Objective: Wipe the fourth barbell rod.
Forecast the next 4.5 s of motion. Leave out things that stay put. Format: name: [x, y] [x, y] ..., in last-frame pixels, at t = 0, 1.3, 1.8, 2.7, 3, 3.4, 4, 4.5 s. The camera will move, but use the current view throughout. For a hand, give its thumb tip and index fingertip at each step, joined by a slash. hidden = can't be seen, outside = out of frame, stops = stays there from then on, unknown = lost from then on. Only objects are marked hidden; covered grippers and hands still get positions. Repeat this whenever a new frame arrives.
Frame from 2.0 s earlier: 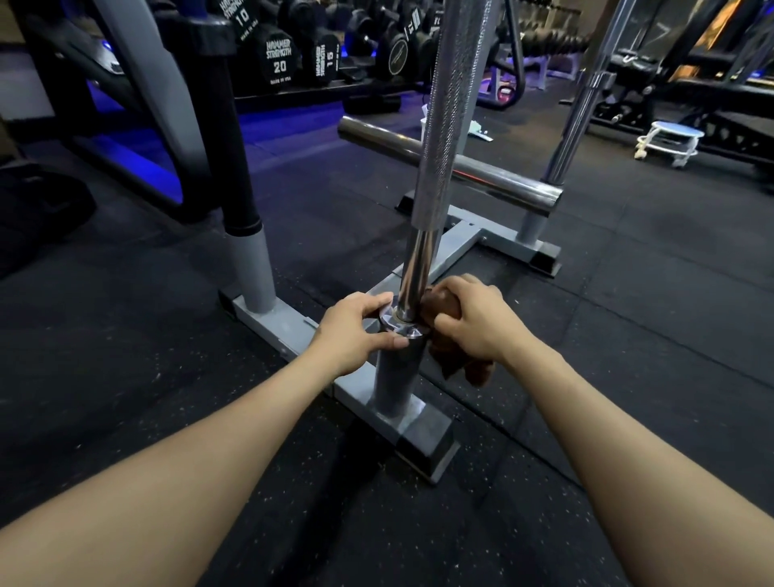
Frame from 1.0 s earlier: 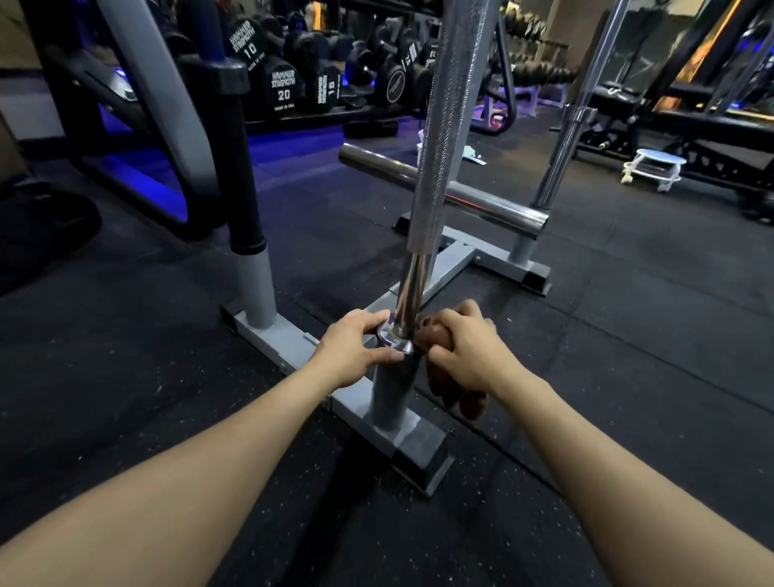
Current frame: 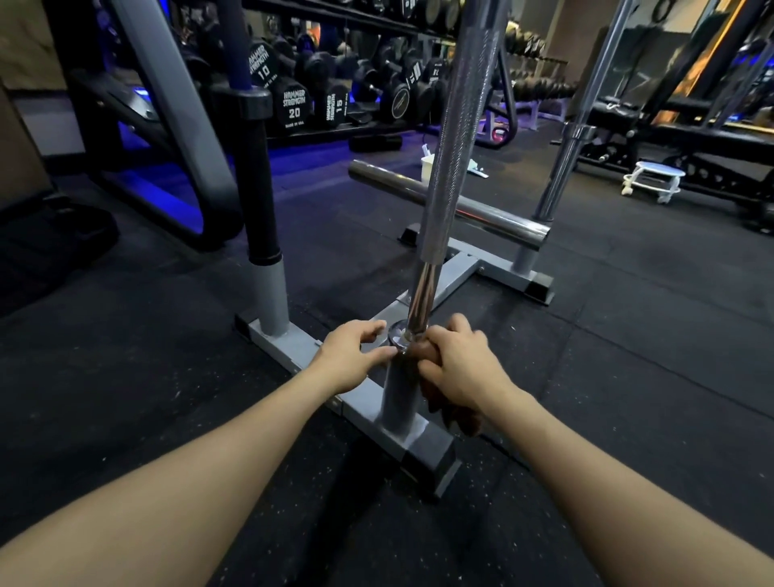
brown towel: [438, 385] [401, 328] [404, 333] [403, 339] [421, 361] [431, 387] [425, 359] [430, 362]
left hand: [395, 346]/[385, 318] [424, 330]/[392, 287] [417, 327]/[404, 295] [420, 332]/[402, 304] [430, 373]/[439, 339] [443, 403]/[455, 374] [431, 371]/[434, 334] [436, 370]/[439, 338]
right hand: [422, 358]/[420, 338] [447, 343]/[431, 320] [434, 328]/[421, 322] [421, 355]/[424, 316] [424, 355]/[424, 319] [444, 367]/[427, 327] stops

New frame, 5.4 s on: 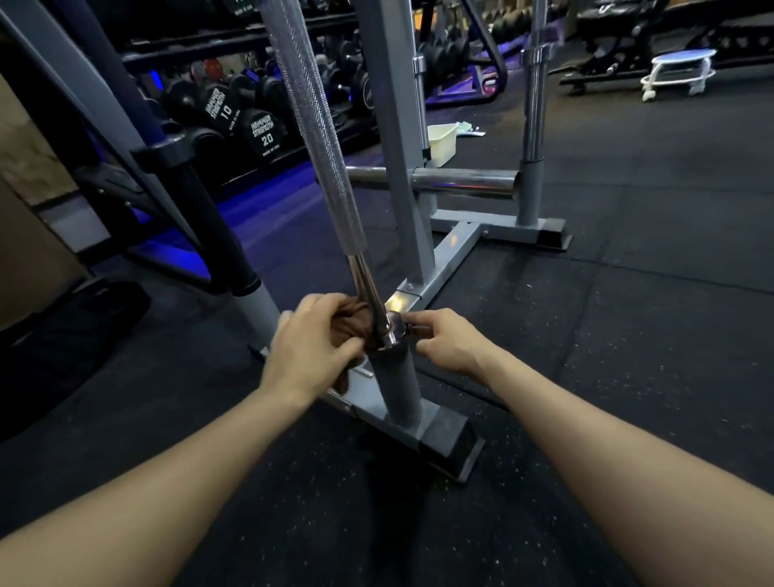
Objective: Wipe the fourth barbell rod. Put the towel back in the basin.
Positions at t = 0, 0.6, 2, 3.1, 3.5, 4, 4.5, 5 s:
brown towel: [351, 332] [386, 359] [16, 320] hidden hidden outside outside outside
left hand: [355, 339]/[348, 302] [388, 366]/[392, 337] [17, 313]/[51, 277] unknown
right hand: [427, 346]/[390, 316] [438, 354]/[401, 319] [164, 310]/[187, 288] unknown

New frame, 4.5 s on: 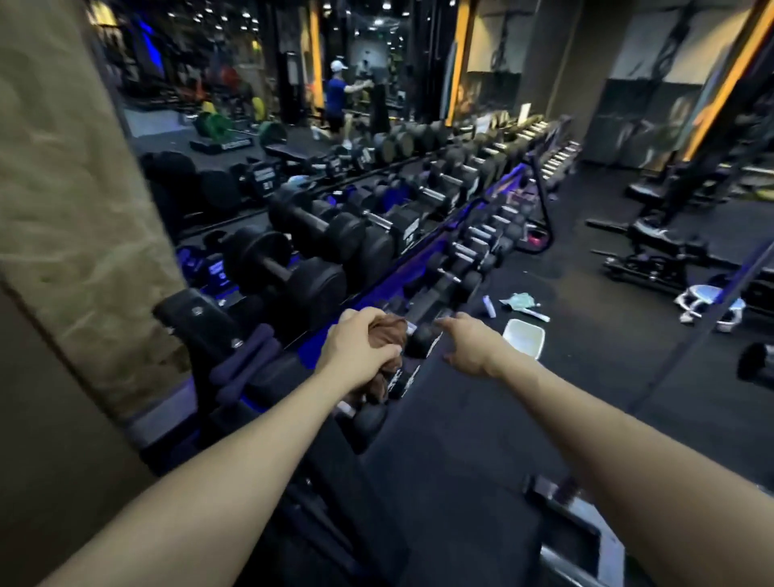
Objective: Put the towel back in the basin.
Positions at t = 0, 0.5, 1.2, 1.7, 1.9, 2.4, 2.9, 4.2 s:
brown towel: [386, 345] [441, 277] [493, 228] [492, 204] [494, 209] [530, 230] [585, 283] [507, 344]
left hand: [398, 350]/[388, 318] [448, 279]/[444, 262] [502, 222]/[492, 217] [497, 198]/[488, 196] [497, 200]/[485, 202] [523, 232]/[516, 228] [585, 289]/[581, 291] [523, 346]/[516, 351]
right hand: [443, 354]/[435, 331] [474, 287]/[468, 271] [521, 220]/[523, 220] [504, 193]/[505, 194] [502, 199]/[502, 202] [522, 221]/[528, 225] [578, 275]/[573, 276] [505, 337]/[496, 336]

